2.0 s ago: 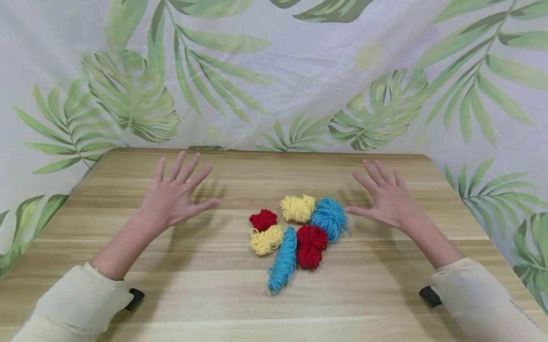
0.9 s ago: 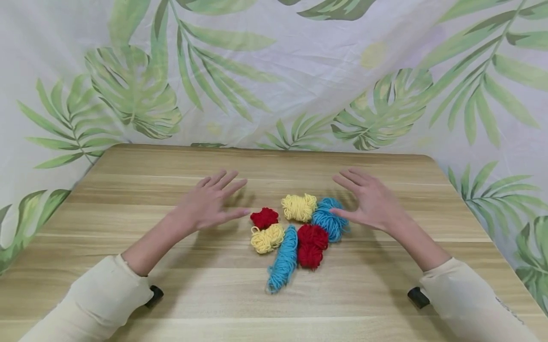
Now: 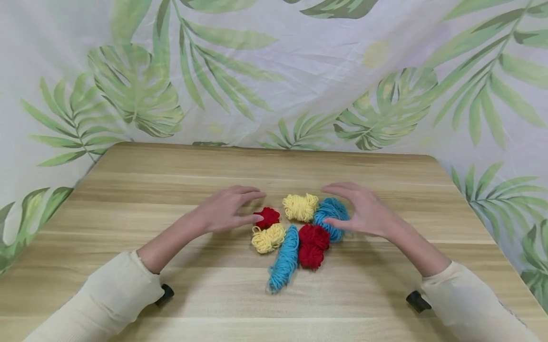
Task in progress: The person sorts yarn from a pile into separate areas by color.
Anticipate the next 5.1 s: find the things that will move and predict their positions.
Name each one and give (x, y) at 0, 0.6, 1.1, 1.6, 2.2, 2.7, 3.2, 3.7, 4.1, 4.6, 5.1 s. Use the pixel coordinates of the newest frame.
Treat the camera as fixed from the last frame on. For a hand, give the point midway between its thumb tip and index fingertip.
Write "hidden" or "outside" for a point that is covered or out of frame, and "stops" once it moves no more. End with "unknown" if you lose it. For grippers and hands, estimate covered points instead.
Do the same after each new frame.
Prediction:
small red yarn bundle: (267, 218) (267, 218) (265, 218) (262, 216) (252, 210) (242, 205) (225, 199) (206, 193) (188, 194) (169, 195) (158, 197)
left hand: (254, 205) (260, 212) (259, 217) (254, 215) (244, 208) (232, 204) (214, 198) (196, 193) (181, 194) (161, 194) (152, 195)
right hand: (311, 205) (306, 213) (305, 217) (303, 220) (302, 224) (302, 230) (301, 233) (300, 235) (297, 242) (297, 248) (298, 249)

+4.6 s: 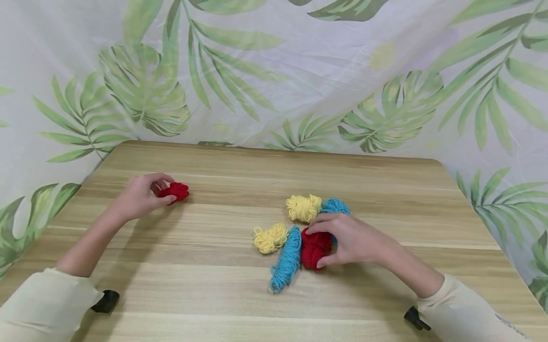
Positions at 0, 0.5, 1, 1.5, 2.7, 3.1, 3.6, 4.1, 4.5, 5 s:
small red yarn bundle: (174, 193) (163, 195) stops
large red yarn bundle: (316, 249) (316, 249) (316, 249) (316, 249) (318, 247) (320, 240) (313, 229) (310, 225) (306, 222) (301, 218)
left hand: (167, 192) (158, 193) (157, 196) stops
right hand: (300, 249) (302, 249) (302, 249) (304, 249) (312, 245) (314, 238) (308, 227) (302, 223) (297, 220) (291, 215)

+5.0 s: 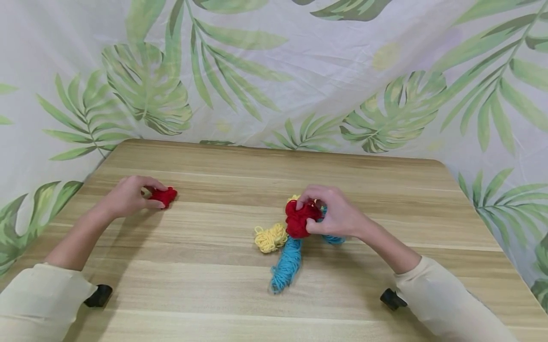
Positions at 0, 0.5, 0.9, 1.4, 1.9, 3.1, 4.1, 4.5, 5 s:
large red yarn bundle: (302, 218) (295, 214) (291, 211) (287, 207) (278, 203) (253, 200) (236, 201) (227, 201) (219, 200)
right hand: (292, 215) (286, 211) (283, 208) (279, 204) (270, 201) (248, 197) (230, 198) (221, 198) (214, 197)

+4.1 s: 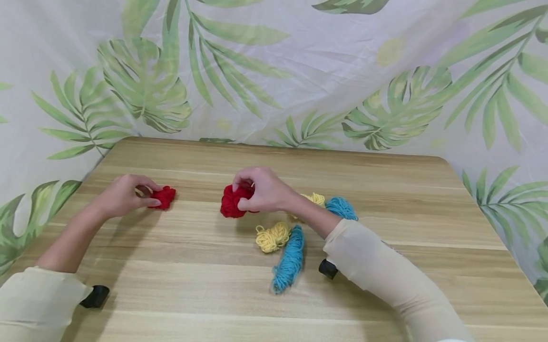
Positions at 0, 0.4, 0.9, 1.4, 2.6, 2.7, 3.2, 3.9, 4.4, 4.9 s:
large red yarn bundle: (236, 200) (227, 201) (220, 199) (213, 197) (197, 190) (193, 191) (178, 196) stops
right hand: (231, 198) (222, 198) (214, 196) (208, 195) (192, 188) (189, 188) (177, 192) (177, 194) (172, 191) (171, 193)

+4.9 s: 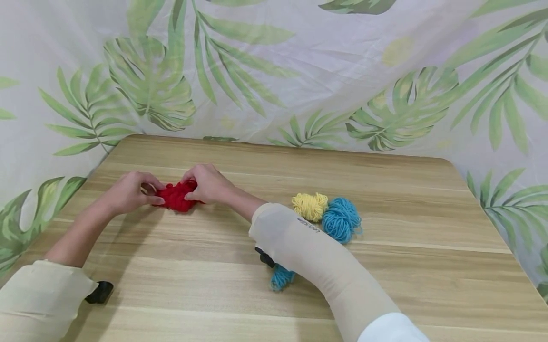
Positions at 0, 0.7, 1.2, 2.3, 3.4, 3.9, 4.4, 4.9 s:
large red yarn bundle: (181, 196) (186, 196) (193, 195) stops
left hand: (157, 196) (157, 195) (163, 190) (203, 188) (228, 194) (239, 199) (247, 203) (252, 204)
right hand: (175, 191) (184, 185) (211, 183) (263, 189) (297, 199) (298, 201) stops

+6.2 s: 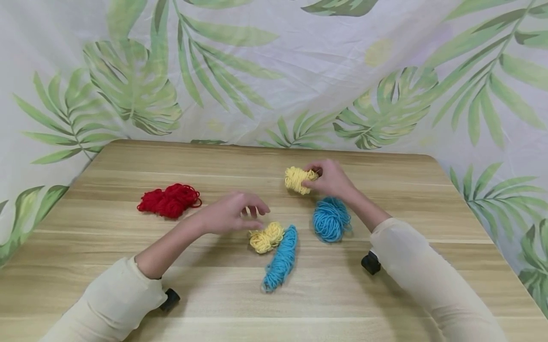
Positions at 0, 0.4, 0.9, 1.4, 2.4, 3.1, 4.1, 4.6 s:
thick yellow yarn bundle: (301, 180) (301, 174) (301, 171) (300, 165) stops
left hand: (257, 219) (259, 224) (259, 230) (259, 233) (260, 236) (262, 235) (256, 232) (260, 225)
right hand: (293, 179) (295, 172) (293, 167) (292, 161) (288, 160) (291, 166) stops

